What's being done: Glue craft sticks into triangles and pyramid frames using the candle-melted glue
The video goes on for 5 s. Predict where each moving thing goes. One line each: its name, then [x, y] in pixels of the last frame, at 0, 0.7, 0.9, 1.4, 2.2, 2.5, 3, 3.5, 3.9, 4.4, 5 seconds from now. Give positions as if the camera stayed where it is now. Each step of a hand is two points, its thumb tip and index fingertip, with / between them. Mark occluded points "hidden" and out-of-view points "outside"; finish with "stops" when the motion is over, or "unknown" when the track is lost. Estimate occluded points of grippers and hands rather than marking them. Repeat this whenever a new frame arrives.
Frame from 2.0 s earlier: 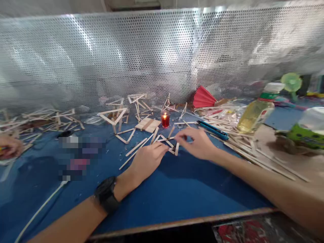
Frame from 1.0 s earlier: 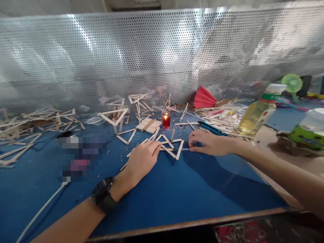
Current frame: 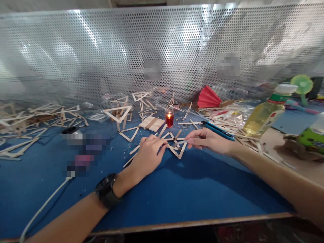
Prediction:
translucent glue stick: [182, 142] [176, 141] [176, 142] [179, 150] [203, 120] [192, 96] [174, 101] [172, 104] stops
left hand: [166, 145]/[168, 145] [170, 145]/[170, 148] [169, 146]/[170, 150] [173, 151]/[173, 151] [169, 145]/[164, 156] [170, 148]/[170, 157] [169, 152]/[179, 148] [171, 150]/[177, 148] [171, 149]/[169, 150] [174, 155]/[174, 158] [170, 150]/[173, 150]
right hand: [188, 142]/[183, 143] [182, 145]/[178, 144] [183, 145]/[178, 145] [178, 154]/[174, 147] [198, 122]/[200, 119] [188, 91]/[189, 96] [174, 95]/[175, 99] [171, 96]/[171, 105] stops

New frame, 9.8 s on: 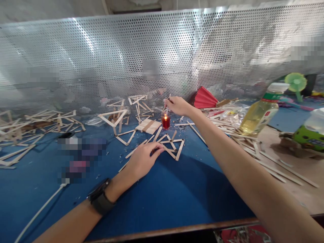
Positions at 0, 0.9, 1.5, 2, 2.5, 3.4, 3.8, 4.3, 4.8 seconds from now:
translucent glue stick: [167, 108] [166, 108] [166, 107] [166, 107] [166, 108] [166, 108] [166, 108] [167, 103] [174, 94]
right hand: [165, 100]/[166, 108] [164, 99]/[166, 108] [165, 99]/[166, 108] [164, 99]/[166, 108] [164, 99]/[166, 108] [164, 100]/[166, 108] [164, 100]/[166, 108] [166, 94]/[168, 103] [175, 79]/[174, 92]

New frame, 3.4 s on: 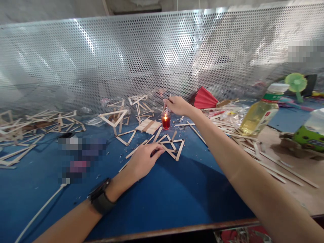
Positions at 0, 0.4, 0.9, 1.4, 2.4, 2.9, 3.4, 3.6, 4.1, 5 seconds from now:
translucent glue stick: [167, 108] [166, 108] [167, 104] [174, 95] [171, 122] [181, 123] [191, 144] [188, 148] [184, 152] [183, 148]
left hand: [163, 149]/[164, 153] [163, 150]/[165, 153] [164, 150]/[166, 153] [163, 150]/[165, 154] [163, 150]/[164, 153] [163, 150]/[164, 153] [166, 153]/[168, 154] [169, 157]/[170, 160] stops
right hand: [164, 100]/[166, 109] [164, 100]/[166, 109] [166, 94]/[168, 104] [175, 79]/[175, 93] [148, 98]/[167, 117] [154, 93]/[176, 120] [181, 125]/[189, 138] [182, 128]/[187, 142] [182, 147]/[183, 153] [179, 146]/[183, 154]

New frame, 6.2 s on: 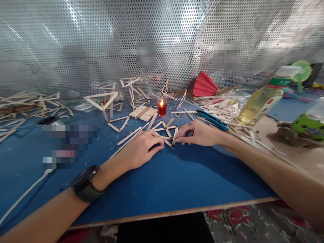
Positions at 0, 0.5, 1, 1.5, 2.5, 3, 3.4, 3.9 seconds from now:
translucent glue stick: [180, 134] [183, 135] [185, 130] [186, 117] hidden hidden hidden hidden
left hand: [163, 147]/[164, 148] [163, 146]/[164, 149] [163, 146]/[163, 149] [165, 143]/[166, 145] [168, 138]/[169, 140] [165, 140]/[168, 139] [172, 144]/[172, 137] [174, 144]/[167, 139]
right hand: [177, 142]/[176, 144] [179, 143]/[173, 142] [184, 129]/[184, 131] [186, 121]/[182, 118] [173, 138]/[173, 141] stops

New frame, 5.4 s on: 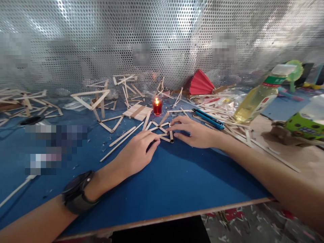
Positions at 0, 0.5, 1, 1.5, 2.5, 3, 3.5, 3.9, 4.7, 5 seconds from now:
left hand: [159, 141]/[160, 143] [152, 141]/[154, 145] [150, 142]/[152, 145] [147, 139]/[149, 142] [144, 143]/[148, 146] [147, 138]/[150, 143] [155, 139]/[158, 143] [155, 141]/[158, 145] stops
right hand: [176, 135]/[166, 134] [176, 131]/[165, 128] [174, 127]/[167, 130] [172, 125]/[168, 126] [172, 125]/[171, 125] [170, 133]/[167, 131] [169, 136]/[165, 134] [169, 135]/[165, 134] [169, 143]/[166, 144] [170, 143]/[164, 145]

